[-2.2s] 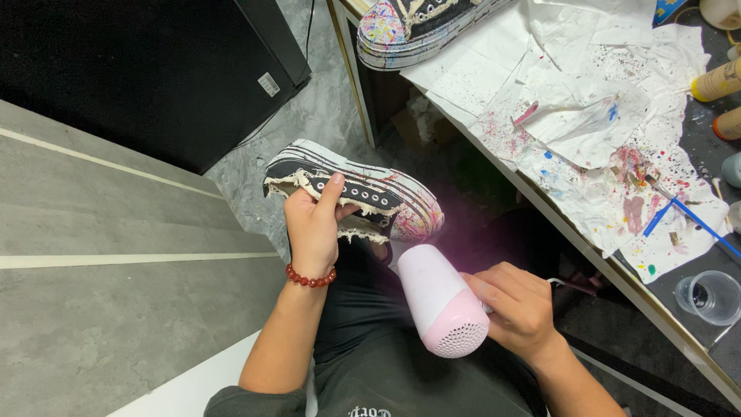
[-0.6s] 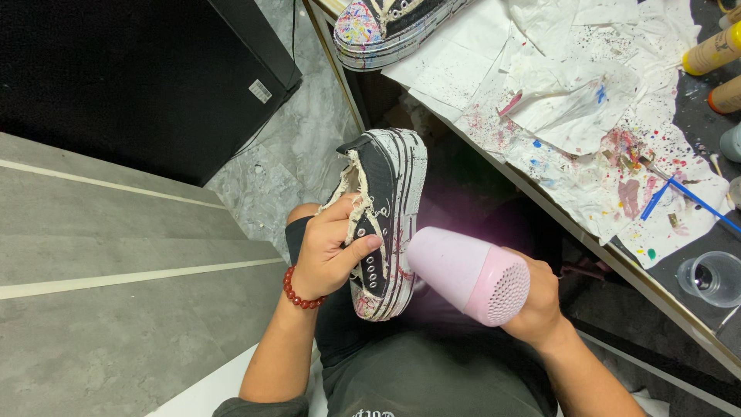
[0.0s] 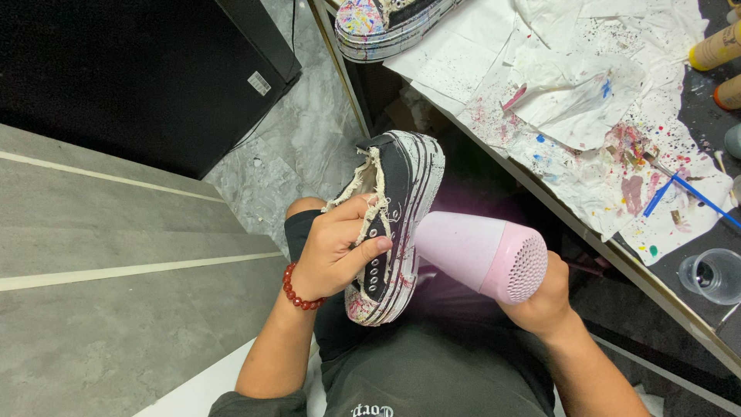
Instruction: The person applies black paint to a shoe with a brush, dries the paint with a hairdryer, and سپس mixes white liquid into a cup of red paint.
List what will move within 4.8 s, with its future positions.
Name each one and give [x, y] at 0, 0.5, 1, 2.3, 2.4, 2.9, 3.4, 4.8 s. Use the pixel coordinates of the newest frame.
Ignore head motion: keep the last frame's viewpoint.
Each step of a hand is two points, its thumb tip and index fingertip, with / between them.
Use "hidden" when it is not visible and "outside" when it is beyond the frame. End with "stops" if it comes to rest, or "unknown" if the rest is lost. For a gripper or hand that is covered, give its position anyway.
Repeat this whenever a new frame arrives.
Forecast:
black paint-splattered canvas sneaker: [394, 226] [393, 238] [400, 247] [406, 262] [408, 263] [409, 265] [405, 263] [336, 201]
pink and white hairdryer: [480, 256] [484, 250] [525, 197] [533, 195] [536, 194] [525, 201] [535, 200] [430, 338]
left hand: [388, 244]/[393, 236] [385, 247]/[390, 243] [397, 260]/[393, 264] [405, 280]/[391, 280] [404, 281]/[388, 279] [401, 282]/[388, 284] [394, 278]/[383, 280] [312, 178]/[328, 175]
right hand: [486, 271]/[493, 253] [491, 268]/[498, 253] [512, 226]/[520, 202] [517, 230]/[526, 203] [518, 230]/[526, 203] [515, 236]/[519, 214] [516, 235]/[524, 205] [444, 321]/[446, 291]

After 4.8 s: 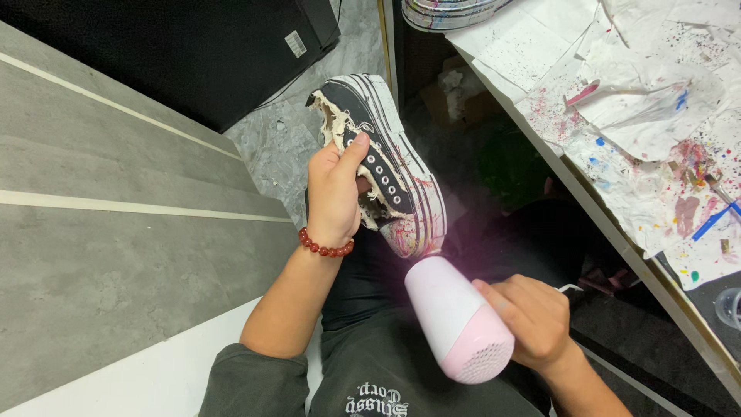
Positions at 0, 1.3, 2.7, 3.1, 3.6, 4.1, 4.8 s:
black paint-splattered canvas sneaker: [379, 166] [371, 158] [356, 141] [353, 130] [361, 128] [402, 136] [419, 212]
pink and white hairdryer: [457, 319] [461, 317] [456, 264] [503, 267] [538, 275] [533, 259] [563, 235]
left hand: [360, 137]/[376, 138] [331, 133]/[341, 134] [314, 140]/[323, 132] [303, 139]/[314, 127] [312, 137]/[329, 132] [381, 169]/[393, 164] [408, 212]/[413, 220]
right hand: [472, 305]/[483, 274] [482, 297]/[491, 277] [472, 257]/[486, 234] [505, 255]/[525, 242] [516, 267]/[533, 252] [517, 265]/[532, 243] [535, 259]/[549, 242]

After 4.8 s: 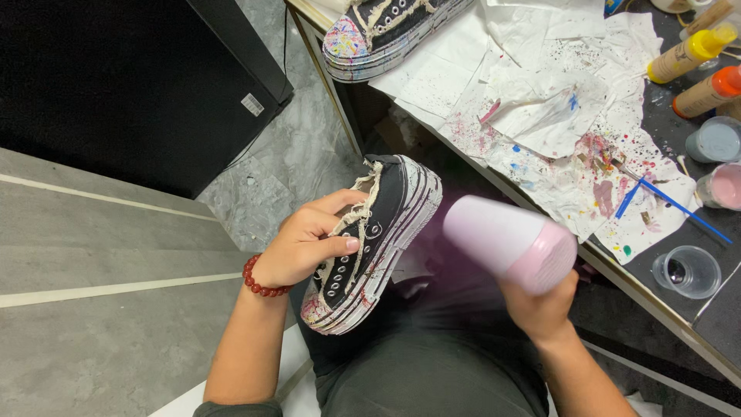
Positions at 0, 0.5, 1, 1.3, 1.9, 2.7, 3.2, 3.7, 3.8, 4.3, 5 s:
black paint-splattered canvas sneaker: [373, 243] [376, 247] [378, 239] [393, 239] [412, 104] [571, 97] [581, 95] stops
pink and white hairdryer: [509, 243] [548, 238] [533, 225] [551, 216] [513, 262] [568, 345] outside outside outside outside outside
left hand: [355, 245]/[364, 252] [365, 249]/[374, 252] [376, 240]/[371, 245] [391, 240]/[386, 242] [440, 99]/[414, 108] [690, 51]/[640, 47] [635, 279]/[651, 275] outside outside outside outside
right hand: [491, 270]/[498, 252] [513, 258]/[524, 233] [519, 250]/[536, 233] [528, 251]/[555, 226] [523, 304]/[549, 266] [594, 393]/[631, 379] outside outside outside outside outside

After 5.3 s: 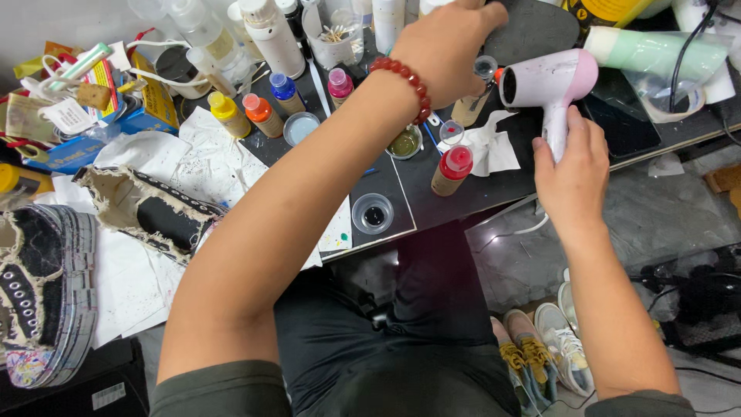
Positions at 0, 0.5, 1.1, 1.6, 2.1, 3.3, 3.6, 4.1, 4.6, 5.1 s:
red paint bottle: [450, 171] [450, 171] [464, 169] [433, 166] [420, 166] [379, 169] [378, 169] [375, 172] [385, 177] [423, 139]
left hand: [474, 84]/[506, 11] [354, 282]/[343, 266] [378, 309]/[374, 302] [390, 241]/[389, 233] [319, 289]/[316, 281] [315, 290]/[313, 283] stops
right hand: [540, 145]/[568, 112] [542, 156]/[575, 123] [435, 190]/[459, 156] [398, 187]/[412, 156] [395, 174]/[392, 148] [359, 171]/[347, 168] [363, 169]/[346, 164] [363, 174]/[347, 168] [382, 184]/[367, 163] [400, 159]/[419, 125]

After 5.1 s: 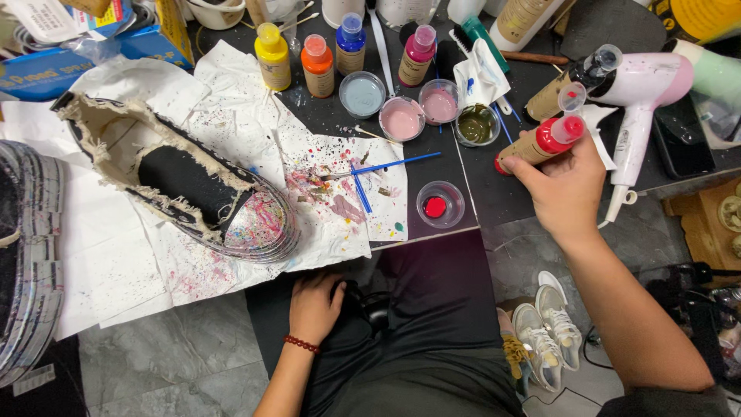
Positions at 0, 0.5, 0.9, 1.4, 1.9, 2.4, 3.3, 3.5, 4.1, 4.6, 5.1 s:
long blue paintbrush: [382, 166] [368, 171] [375, 170] [539, 226] [507, 224] [503, 241] [509, 242] [510, 248] [510, 241] [505, 247] [547, 296]
clear plastic mixing cup with paint: [440, 204] [440, 204] [440, 204] [440, 204] [429, 222] [433, 227] [438, 229] [439, 230] [437, 229] [434, 228] [449, 268]
left hand: [344, 284]/[340, 278] [372, 289]/[370, 279] [439, 293]/[435, 256] [438, 279]/[430, 256] [438, 216]/[408, 164] [438, 212]/[404, 165] [435, 214]/[403, 168] [434, 212]/[402, 168] [432, 210]/[399, 167] [433, 214]/[395, 164] [455, 266]/[395, 210]
right hand: [510, 162]/[544, 128] [404, 195]/[395, 189] [374, 177]/[374, 175] [501, 214]/[496, 193] [475, 188]/[476, 184] [457, 192]/[463, 185] [452, 197]/[456, 190] [453, 199]/[457, 191] [453, 192]/[455, 187] [453, 197]/[456, 189] [484, 257]/[489, 247]

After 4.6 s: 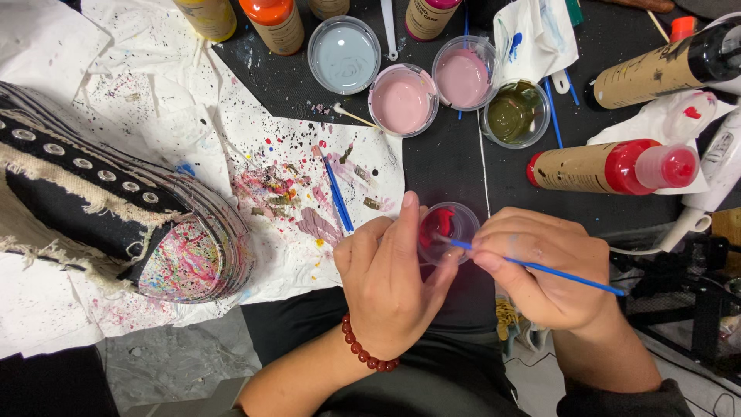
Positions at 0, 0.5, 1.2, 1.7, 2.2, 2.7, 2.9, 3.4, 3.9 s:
long blue paintbrush: [533, 265] [586, 407] outside outside outside outside outside outside outside
clear plastic mixing cup with paint: [448, 234] [459, 301] [438, 355] [437, 353] [435, 353] [432, 356] stops
left hand: [450, 250]/[406, 195] [470, 339]/[395, 288] outside/[357, 375] [437, 412]/[354, 376] [437, 412]/[352, 374] [437, 415]/[352, 382] [435, 413]/[353, 376] [432, 408]/[351, 386] [430, 405]/[351, 388]
right hand: [484, 245]/[491, 238] [515, 368]/[527, 363] outside outside outside outside outside outside outside

